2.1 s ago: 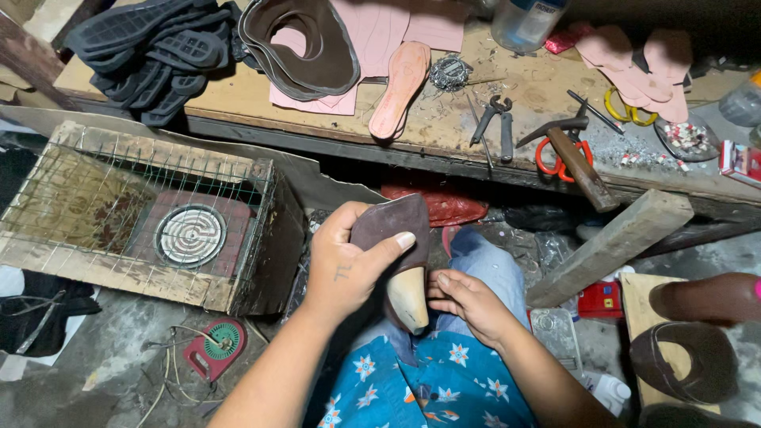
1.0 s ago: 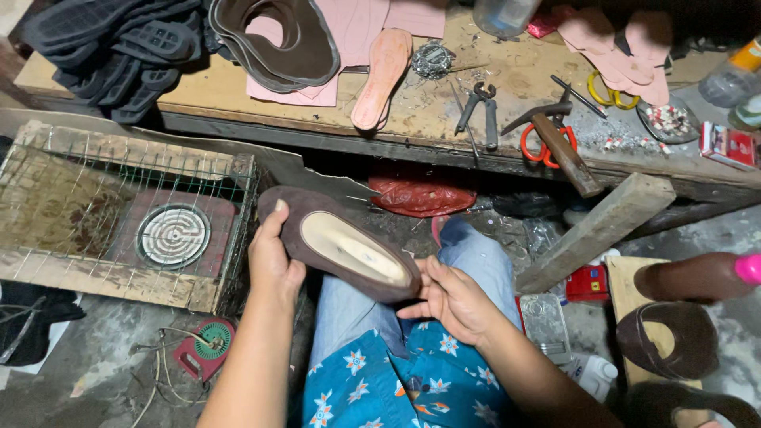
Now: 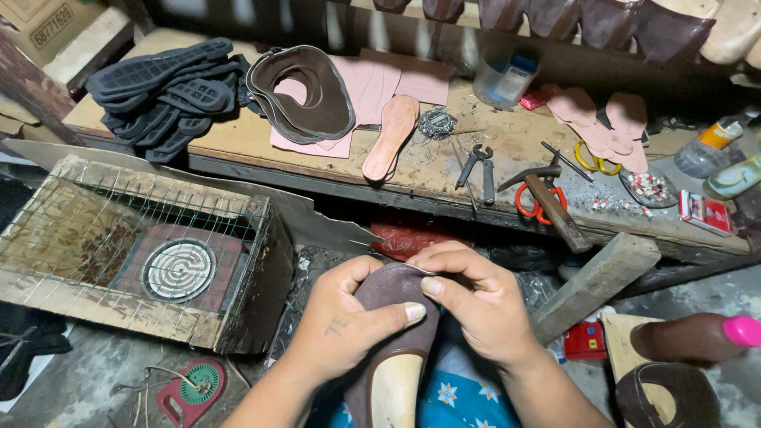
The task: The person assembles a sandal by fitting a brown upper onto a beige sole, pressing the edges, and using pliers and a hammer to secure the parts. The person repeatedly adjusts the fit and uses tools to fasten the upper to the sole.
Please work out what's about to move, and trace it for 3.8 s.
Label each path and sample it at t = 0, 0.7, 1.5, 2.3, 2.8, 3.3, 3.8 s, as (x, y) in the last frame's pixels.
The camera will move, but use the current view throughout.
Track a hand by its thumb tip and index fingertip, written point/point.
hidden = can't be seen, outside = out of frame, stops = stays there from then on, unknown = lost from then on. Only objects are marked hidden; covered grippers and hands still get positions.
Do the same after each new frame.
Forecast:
wooden shoe last with pink insole: (396, 371) (390, 358) (395, 362) (390, 359) (339, 279) (337, 309) (374, 356)
brown leather shoe upper: (395, 333) (389, 319) (396, 327) (391, 321) (314, 269) (325, 277) (378, 314)
left hand: (417, 313)/(408, 288) (404, 294)/(394, 280) (411, 301)/(398, 286) (400, 289)/(394, 276) (280, 238)/(282, 237) (296, 247)/(308, 241) (386, 290)/(385, 276)
right hand: (431, 286)/(422, 271) (414, 260)/(407, 257) (416, 284)/(400, 263) (416, 258)/(409, 253) (426, 292)/(400, 297) (409, 322)/(390, 325) (383, 258)/(383, 265)

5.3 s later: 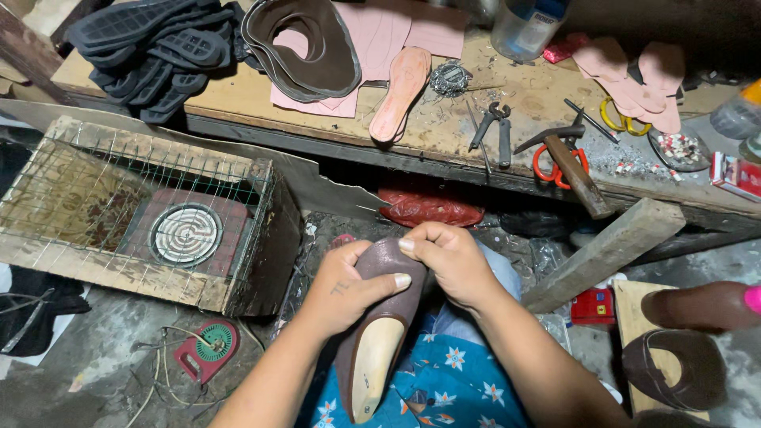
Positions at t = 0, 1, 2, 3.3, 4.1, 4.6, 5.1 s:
wooden shoe last with pink insole: (378, 340) (346, 261) (346, 264) (347, 267) (346, 261) (359, 287) (359, 295)
brown leather shoe upper: (385, 302) (320, 232) (360, 288) (362, 291) (319, 243) (326, 247) (326, 263)
left hand: (403, 282)/(397, 269) (289, 195)/(293, 187) (314, 224)/(332, 223) (316, 230)/(333, 230) (288, 221)/(288, 211) (340, 245)/(324, 241) (343, 266)/(324, 260)
right hand: (408, 246)/(406, 250) (416, 263)/(388, 280) (404, 323)/(400, 315) (384, 321)/(401, 277) (420, 302)/(428, 259) (385, 285)/(384, 226) (378, 303)/(371, 239)

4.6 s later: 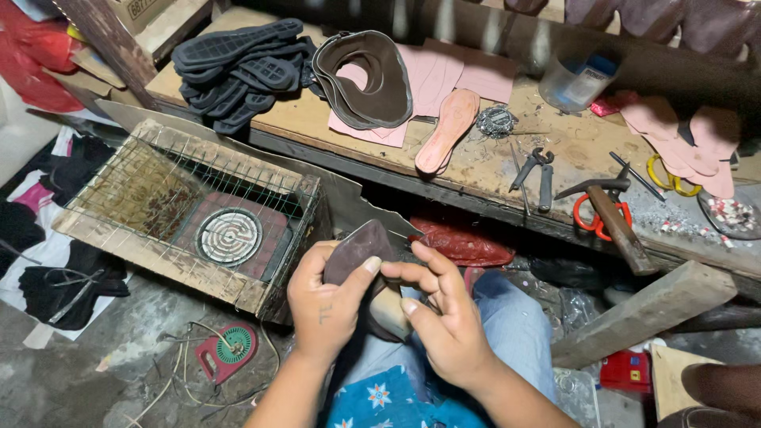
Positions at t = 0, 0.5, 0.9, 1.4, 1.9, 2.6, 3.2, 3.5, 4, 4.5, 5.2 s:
wooden shoe last with pink insole: (385, 306) (385, 313) (396, 299) (408, 282) (414, 284) (396, 271) (418, 294) (415, 289) (397, 273) (367, 261) (369, 268)
brown leather shoe upper: (359, 262) (358, 277) (353, 273) (409, 250) (415, 274) (401, 263) (418, 288) (415, 286) (401, 267) (367, 254) (367, 262)
left hand: (373, 261)/(359, 256) (373, 282)/(356, 274) (356, 293)/(345, 273) (429, 335)/(416, 287) (422, 242)/(427, 228) (396, 220)/(402, 209) (432, 264)/(422, 225) (428, 251)/(428, 225) (394, 222)/(393, 202) (343, 207)/(340, 198) (345, 215)/(343, 201)
right hand: (411, 307)/(417, 250) (402, 324)/(403, 260) (371, 321)/(381, 251) (427, 261)/(442, 228) (438, 236)/(447, 207) (434, 254)/(430, 247) (439, 225)/(437, 219) (431, 233)/(426, 226) (420, 299)/(426, 260) (404, 338)/(403, 308) (412, 335)/(413, 327)

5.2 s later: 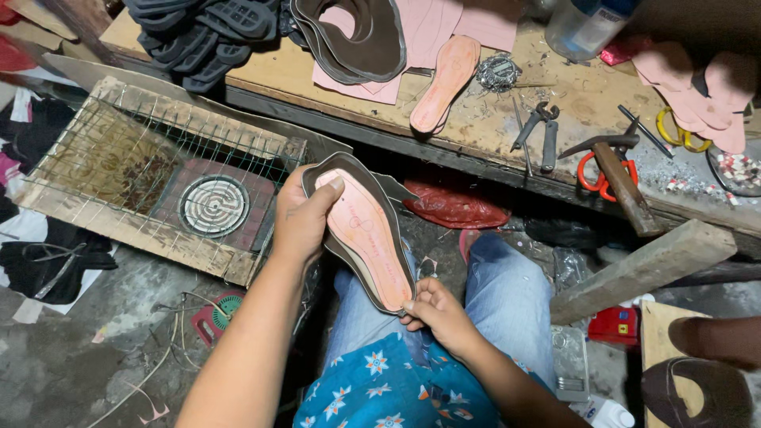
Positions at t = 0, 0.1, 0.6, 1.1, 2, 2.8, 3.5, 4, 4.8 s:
wooden shoe last with pink insole: (365, 238) (369, 239) (398, 253) (407, 263) (407, 268) (407, 266) (363, 239) (359, 240) (425, 269)
brown leather shoe upper: (363, 232) (367, 233) (398, 248) (406, 258) (407, 261) (407, 261) (361, 235) (356, 236) (386, 273)
left hand: (337, 184)/(334, 169) (345, 186)/(340, 169) (391, 211)/(389, 188) (405, 225)/(404, 203) (407, 225)/(406, 199) (403, 225)/(405, 201) (336, 186)/(331, 171) (322, 187)/(318, 172) (324, 227)/(332, 189)
right hand: (409, 302)/(410, 294) (407, 307)/(410, 298) (426, 253)/(423, 226) (419, 241)/(421, 206) (419, 239)/(418, 207) (419, 241)/(419, 208) (405, 295)/(401, 273) (404, 298)/(400, 275) (454, 318)/(435, 280)

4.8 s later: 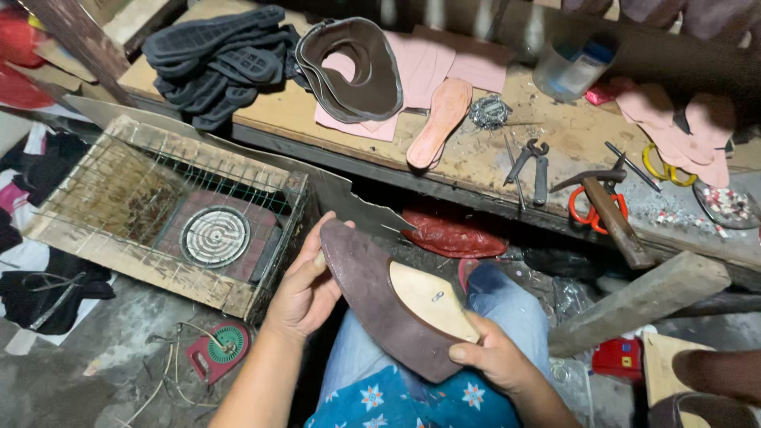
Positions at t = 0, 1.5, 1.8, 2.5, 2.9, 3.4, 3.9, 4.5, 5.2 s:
wooden shoe last with pink insole: (422, 300) (417, 338) (420, 335) (430, 325) stops
brown leather shoe upper: (383, 303) (484, 230) (504, 223) (557, 165) (572, 126) (582, 139) (608, 140) (594, 139) (594, 139)
brown leather shoe upper: (353, 69) (353, 69) (353, 69) (353, 69) (353, 69) (353, 69) (349, 65) (297, 38) (200, 52)
stack of brown leather uppers: (350, 77) (350, 77) (350, 77) (350, 77) (350, 77) (350, 77) (350, 77) (352, 87) (350, 118)
left hand: (322, 258)/(331, 220) (366, 310)/(360, 307) (372, 298)/(358, 284) (516, 345)/(541, 349) (449, 127)/(457, 126) (328, 109)/(341, 80) (318, 88)/(332, 70) (296, 91)/(300, 81) (188, 99)/(191, 88)
right hand: (452, 350)/(433, 311) (538, 286)/(541, 248) (573, 268)/(518, 256) (616, 206)/(571, 191) (608, 160)/(612, 157) (594, 163)/(652, 142) (570, 185)/(580, 151) (430, 207)/(433, 178) (360, 187)/(371, 141)

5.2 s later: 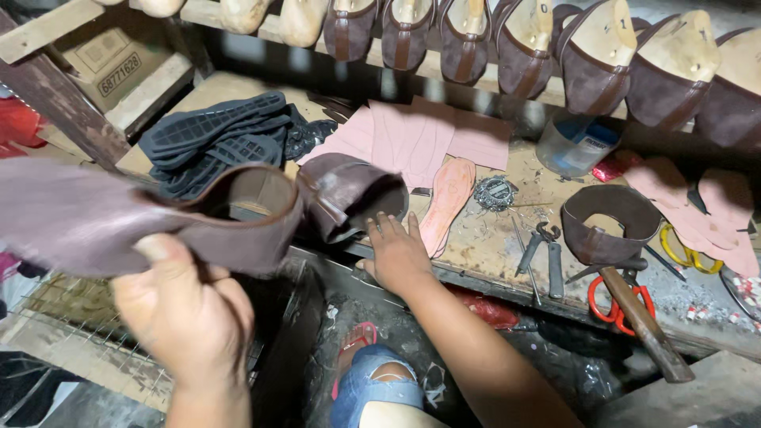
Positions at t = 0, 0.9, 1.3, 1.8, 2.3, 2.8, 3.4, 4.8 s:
brown leather shoe upper: (167, 220) (374, 364) (387, 386) (407, 344) (390, 309) (382, 341) (358, 330) (407, 355)
left hand: (164, 230)/(172, 211) (312, 396)/(335, 361) (318, 412)/(333, 380) (304, 368)/(321, 353) (394, 342)/(407, 319) (389, 344)/(408, 329) (372, 361)/(391, 330) outside/(343, 351)
right hand: (360, 267)/(372, 218) (436, 321)/(423, 300) (454, 342)/(445, 315) (488, 350)/(469, 316) (447, 376)/(440, 349) (467, 385)/(477, 353) (425, 402)/(426, 364) (506, 318)/(496, 300)

